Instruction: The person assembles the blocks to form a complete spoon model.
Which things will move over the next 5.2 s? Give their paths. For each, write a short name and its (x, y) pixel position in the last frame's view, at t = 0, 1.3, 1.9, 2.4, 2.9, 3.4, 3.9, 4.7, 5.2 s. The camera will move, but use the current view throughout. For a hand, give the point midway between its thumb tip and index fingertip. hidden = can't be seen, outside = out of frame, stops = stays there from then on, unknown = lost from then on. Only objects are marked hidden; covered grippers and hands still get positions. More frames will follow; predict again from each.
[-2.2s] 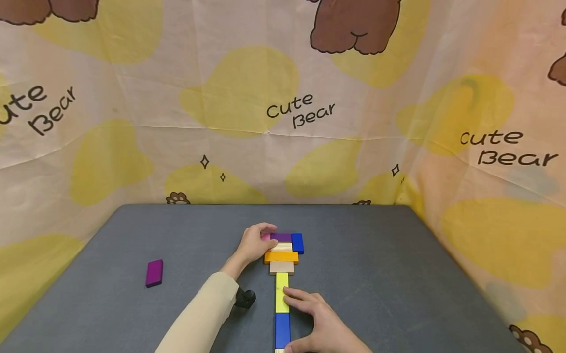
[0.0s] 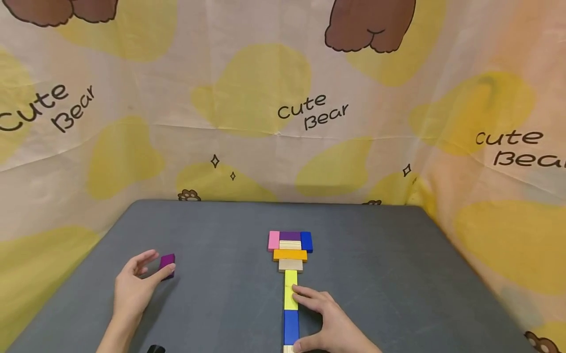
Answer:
magenta-purple rectangular block: (167, 266) (166, 265) (169, 264) (168, 262) (233, 233) (267, 224) (280, 227) (292, 227) (292, 227)
left hand: (161, 257) (159, 265) (159, 268) (160, 265) (222, 235) (259, 225) (273, 225) (281, 223) (282, 223)

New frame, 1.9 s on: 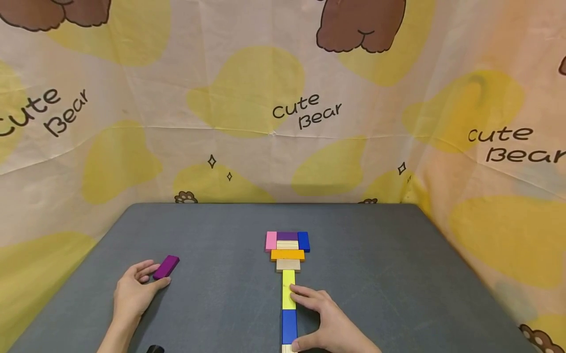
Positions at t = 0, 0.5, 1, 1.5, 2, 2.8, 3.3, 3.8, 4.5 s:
magenta-purple rectangular block: (166, 267) (165, 265) (230, 234) (263, 225) (277, 227) (289, 227) stops
left hand: (156, 271) (156, 268) (219, 236) (256, 225) (270, 225) (278, 223) (279, 224) (277, 223) (265, 223)

